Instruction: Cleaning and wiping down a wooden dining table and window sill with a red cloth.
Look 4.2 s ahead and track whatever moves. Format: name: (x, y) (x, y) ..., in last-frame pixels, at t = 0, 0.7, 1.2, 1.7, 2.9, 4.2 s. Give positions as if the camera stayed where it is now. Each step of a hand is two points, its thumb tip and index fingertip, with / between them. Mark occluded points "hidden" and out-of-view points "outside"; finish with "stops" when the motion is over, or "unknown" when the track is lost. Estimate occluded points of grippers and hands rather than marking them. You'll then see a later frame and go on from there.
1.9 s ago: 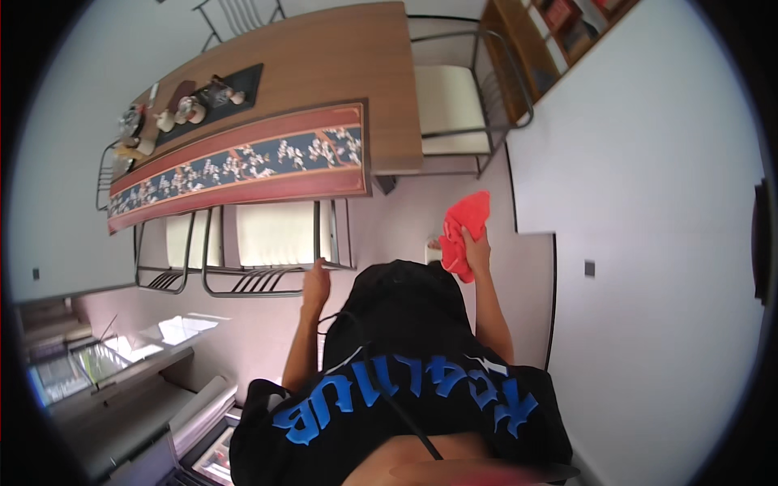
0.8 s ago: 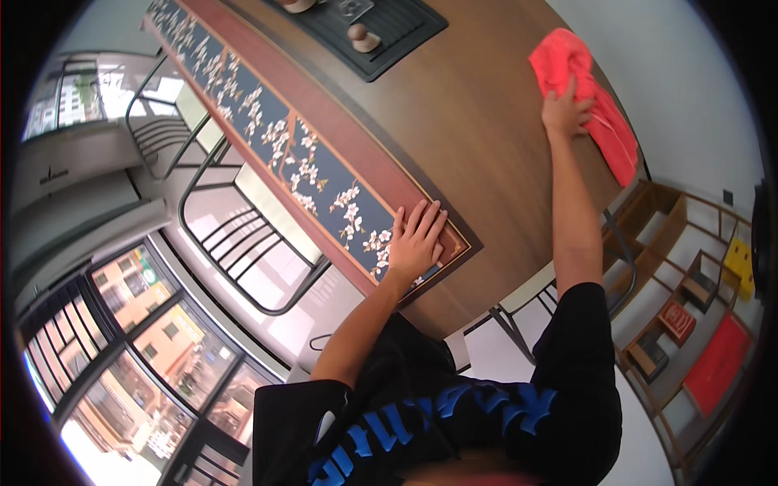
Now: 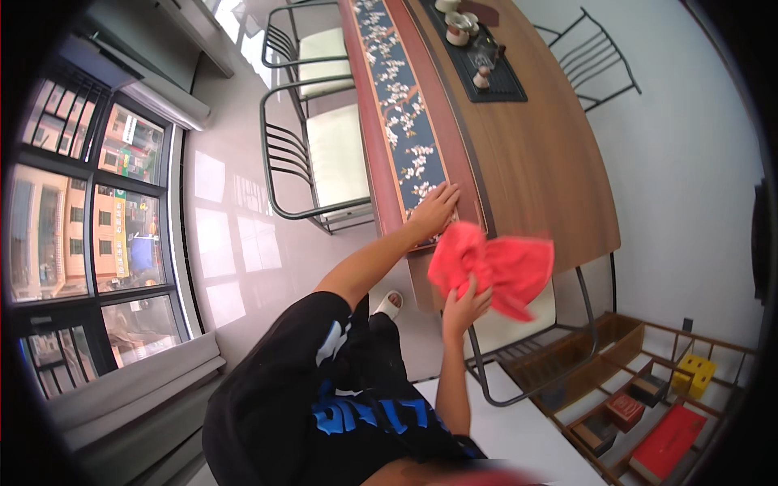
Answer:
red cloth: (489, 267) (449, 147) (405, 92) (473, 270) (536, 171) (578, 178)
left hand: (453, 215)/(465, 195) (438, 188)/(439, 167) (438, 188)/(438, 161) (430, 170)/(439, 149) (440, 200)/(438, 170) (438, 205)/(435, 175)
right hand: (460, 288)/(478, 274) (439, 138)/(449, 123) (389, 80)/(397, 68) (463, 263)/(483, 255) (524, 161)/(540, 157) (563, 161)/(579, 165)

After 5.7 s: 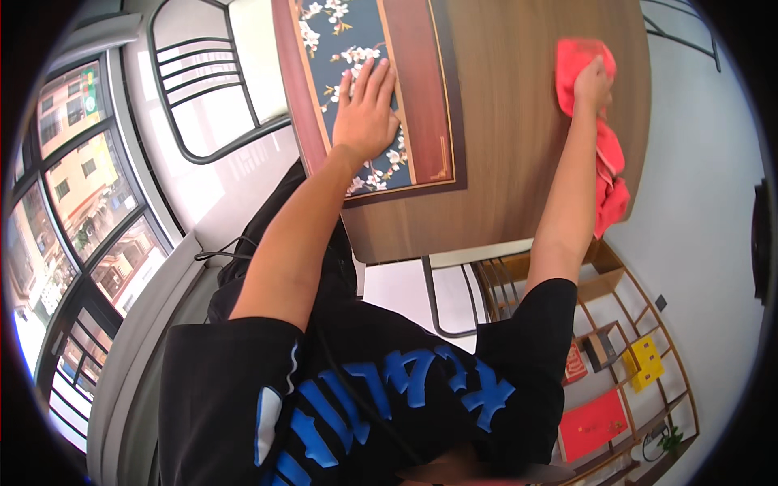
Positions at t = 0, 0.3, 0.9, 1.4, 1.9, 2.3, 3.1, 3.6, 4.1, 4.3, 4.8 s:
red cloth: (596, 122) (576, 101) (604, 229) (582, 140) (497, 48) (462, 176) (611, 70) (449, 162) (529, 189) (607, 174) (562, 35)
left hand: (389, 110)/(390, 71) (391, 108)/(394, 68) (386, 99)/(387, 63) (384, 112)/(384, 71) (388, 113)/(388, 72) (397, 105)/(407, 76) (394, 122)/(409, 91) (380, 110)/(398, 81) (381, 108)/(396, 79) (373, 114)/(387, 83) (384, 121)/(398, 88)
right hand: (595, 61)/(609, 63) (608, 147)/(617, 157) (634, 288)/(633, 261) (576, 125)/(611, 139) (486, 41)/(515, 20) (440, 200)/(463, 179) (601, 61)/(625, 62) (417, 184)/(432, 160) (504, 198)/(536, 187) (602, 161)/(621, 174) (555, 53)/(563, 33)

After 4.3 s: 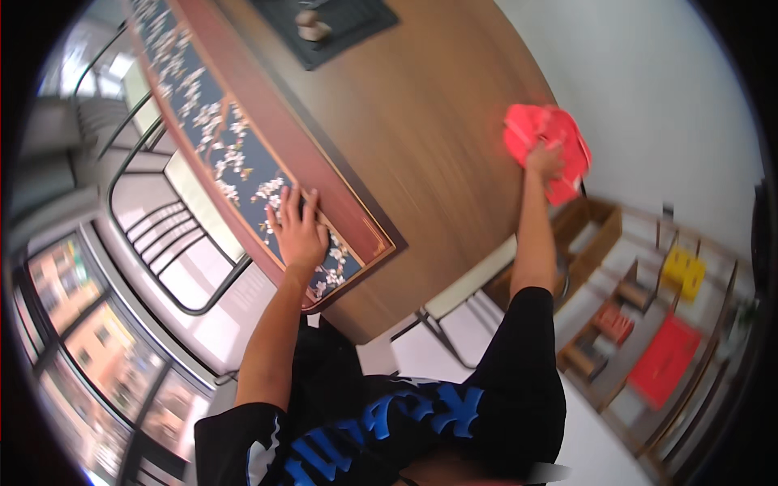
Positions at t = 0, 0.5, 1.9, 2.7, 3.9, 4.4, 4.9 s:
red cloth: (548, 146) (430, 56) (559, 130) (356, 282) (391, 259) (442, 233) (498, 62)
left hand: (315, 221)/(312, 191) (326, 223)/(323, 191) (333, 219)/(324, 187) (324, 210)/(318, 180) (332, 202)/(324, 175) (319, 187)/(327, 158) (307, 170)/(316, 136)
right hand: (536, 139)/(561, 137) (435, 76)/(429, 53) (539, 122)/(558, 119) (357, 312)/(353, 288) (366, 278)/(393, 262) (438, 247)/(454, 222) (486, 63)/(506, 49)

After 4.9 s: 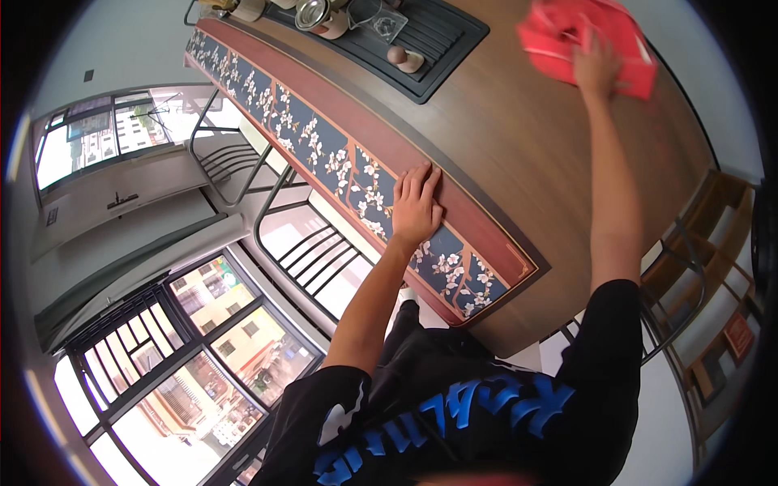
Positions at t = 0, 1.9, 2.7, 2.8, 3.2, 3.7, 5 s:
red cloth: (587, 44) (478, 261) (609, 139) (639, 93) (498, 115) (479, 281) (456, 211)
left hand: (435, 202)/(437, 169) (433, 194)/(431, 164) (444, 197)/(435, 164) (445, 197)/(436, 162) (439, 195)/(431, 162) (436, 188)/(432, 158) (467, 243)/(449, 193)
right hand: (576, 48)/(589, 27) (473, 298)/(478, 272) (609, 144)/(624, 118) (631, 95)/(644, 86) (485, 116)/(484, 79) (468, 312)/(480, 287) (506, 314)/(514, 307)

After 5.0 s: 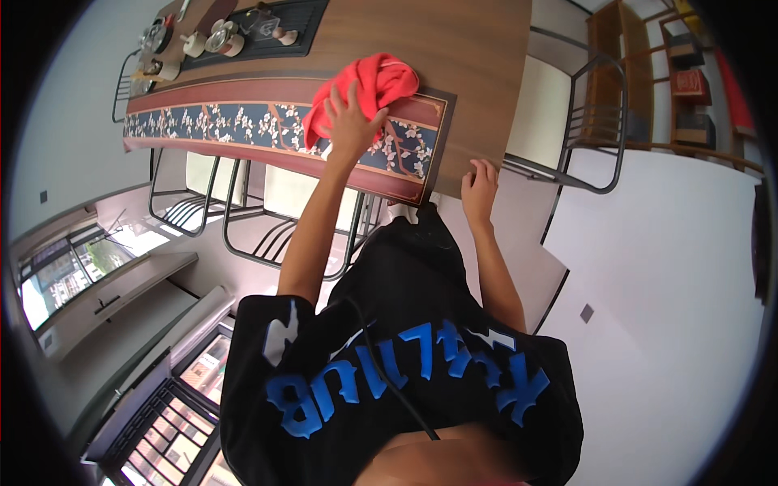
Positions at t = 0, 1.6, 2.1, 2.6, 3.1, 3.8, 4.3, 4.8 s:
red cloth: (362, 95) (383, 302) (237, 268) (260, 240) (265, 233) (312, 216) (294, 245) (311, 215)
left hand: (385, 115)/(350, 86) (366, 301)/(377, 296) (244, 265)/(232, 257) (281, 256)/(280, 240) (291, 261)/(291, 250) (324, 232)/(329, 223) (309, 270)/(315, 256) (331, 229)/(326, 226)
right hand: (467, 174)/(470, 163) (415, 311)/(412, 306) (415, 310)/(416, 303) (340, 285)/(344, 265) (340, 273)/(342, 255) (323, 271)/(326, 264) (332, 270)/(333, 266) (322, 268)/(323, 266)

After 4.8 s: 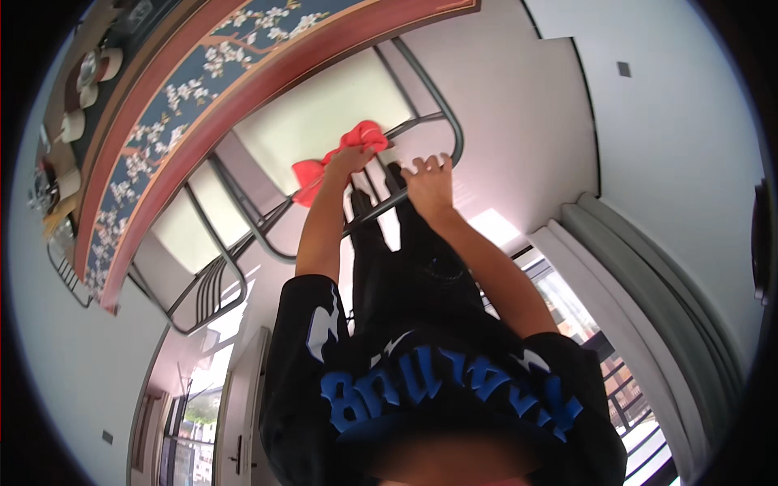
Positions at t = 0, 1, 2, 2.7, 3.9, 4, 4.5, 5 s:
red cloth: (340, 158) (262, 193) (302, 229) (217, 286) (103, 287) (102, 263) (103, 243) (112, 247)
left hand: (374, 148)/(364, 157) (295, 195)/(279, 183) (324, 239)/(312, 225) (239, 294)/(222, 287) (168, 346)/(167, 337) (172, 339)/(174, 332) (175, 338)/(178, 332) (191, 346)/(193, 340)
right hand: (414, 176)/(411, 175) (431, 166)/(420, 156) (389, 180)/(384, 154) (384, 190)/(393, 165) (94, 279)/(80, 267) (100, 262)/(87, 249) (98, 243)/(87, 234) (102, 243)/(98, 233)

